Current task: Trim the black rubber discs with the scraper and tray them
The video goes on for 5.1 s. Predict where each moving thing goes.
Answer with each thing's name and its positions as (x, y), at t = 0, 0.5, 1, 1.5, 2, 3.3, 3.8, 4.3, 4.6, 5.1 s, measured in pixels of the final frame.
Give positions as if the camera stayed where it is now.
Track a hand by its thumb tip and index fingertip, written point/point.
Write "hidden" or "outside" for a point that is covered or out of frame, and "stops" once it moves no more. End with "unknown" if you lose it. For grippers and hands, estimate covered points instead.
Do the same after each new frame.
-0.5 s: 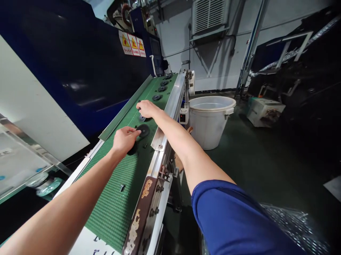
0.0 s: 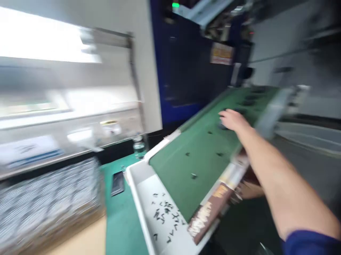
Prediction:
black rubber disc: (130, 246) outside outside hidden hidden hidden hidden hidden hidden hidden
black rubber disc: (147, 213) outside outside outside stops
black rubber disc: (183, 146) (124, 183) outside stops
black rubber disc: hidden (125, 165) outside outside stops

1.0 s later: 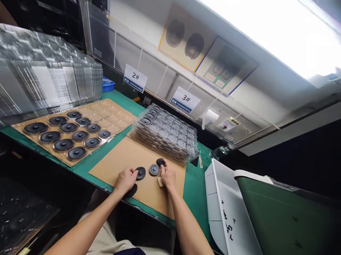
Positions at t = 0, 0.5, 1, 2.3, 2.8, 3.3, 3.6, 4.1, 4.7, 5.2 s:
black rubber disc: (131, 191) (134, 205) (136, 219) (138, 220) (137, 220) (132, 226) (133, 227) (135, 229) (134, 223) (129, 229)
cream wedge-shaped scraper: (160, 182) (160, 182) (160, 182) (142, 230) (138, 241) (137, 239) (142, 229) (144, 224) (142, 228) (127, 224)
left hand: (137, 170)/(135, 175) (138, 180)/(138, 186) (135, 230)/(139, 202) (138, 237)/(135, 203) (136, 231)/(136, 201) (129, 209)/(137, 206) (131, 208)/(138, 210) (133, 211)/(142, 213) (133, 206)/(141, 211) (132, 207)/(139, 211)
right hand: (161, 164)/(163, 161) (141, 201)/(137, 209) (147, 211)/(138, 231) (154, 232)/(148, 238) (152, 235)/(153, 245) (150, 233)/(152, 243) (150, 230)/(152, 241) (152, 230)/(151, 238) (150, 227)/(151, 236) (140, 226)/(139, 224)

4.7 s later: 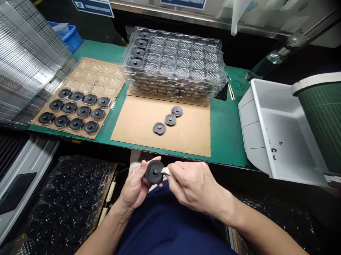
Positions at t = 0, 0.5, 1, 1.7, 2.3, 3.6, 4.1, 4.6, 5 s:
black rubber disc: (155, 171) (152, 176) (152, 170) (147, 165) (147, 165) (147, 162) (149, 162) (147, 167) (150, 177)
cream wedge-shaped scraper: (166, 171) (150, 171) (156, 165) (153, 159) (158, 160) (159, 163) (156, 157) (152, 162) (144, 172)
left hand: (148, 160)/(161, 160) (147, 160)/(158, 161) (146, 158)/(159, 161) (138, 166)/(144, 152) (140, 166)/(144, 152) (140, 155)/(150, 152) (143, 162)/(149, 151) (138, 159)/(152, 154) (145, 160)/(156, 166)
right hand: (170, 173)/(174, 178) (159, 174)/(159, 173) (163, 168)/(163, 168) (156, 165)/(162, 171) (161, 168)/(167, 176) (162, 166)/(167, 172) (157, 166)/(162, 169) (160, 164)/(161, 164) (154, 171)/(152, 167)

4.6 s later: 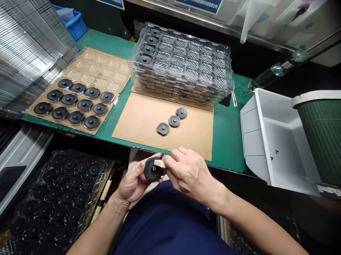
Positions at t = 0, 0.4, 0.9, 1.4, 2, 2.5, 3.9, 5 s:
black rubber disc: (153, 169) (155, 179) (147, 160) (148, 165) (153, 165) (155, 167) (152, 163) (159, 167)
cream wedge-shaped scraper: (160, 164) (151, 174) (151, 165) (163, 162) (165, 161) (166, 163) (163, 166) (171, 182)
left hand: (145, 160)/(158, 156) (150, 161)/(161, 168) (149, 173)/(141, 150) (143, 173)/(143, 151) (145, 165)/(151, 151) (149, 159)/(157, 154) (147, 170)/(144, 151) (152, 171)/(152, 156)
right hand: (167, 166)/(168, 167) (160, 173)/(158, 169) (155, 170)/(161, 179) (164, 169)/(172, 178) (167, 169)/(175, 177) (169, 170)/(177, 177) (166, 167)/(175, 176) (168, 165)/(169, 177)

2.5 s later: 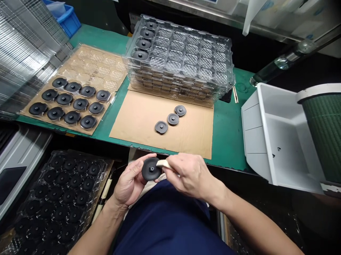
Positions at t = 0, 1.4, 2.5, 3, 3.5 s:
black rubber disc: (152, 169) (147, 165) (156, 168) (157, 170) (156, 177)
cream wedge-shaped scraper: (163, 164) (159, 168) (168, 184) (168, 184) (165, 192)
left hand: (145, 160)/(154, 155) (141, 172)/(139, 152) (148, 173)/(149, 157) (156, 175)/(151, 154) (154, 165)/(157, 157)
right hand: (166, 171)/(174, 178) (163, 169)/(172, 177) (165, 167)/(166, 178) (166, 170)/(169, 182) (164, 175)/(169, 188)

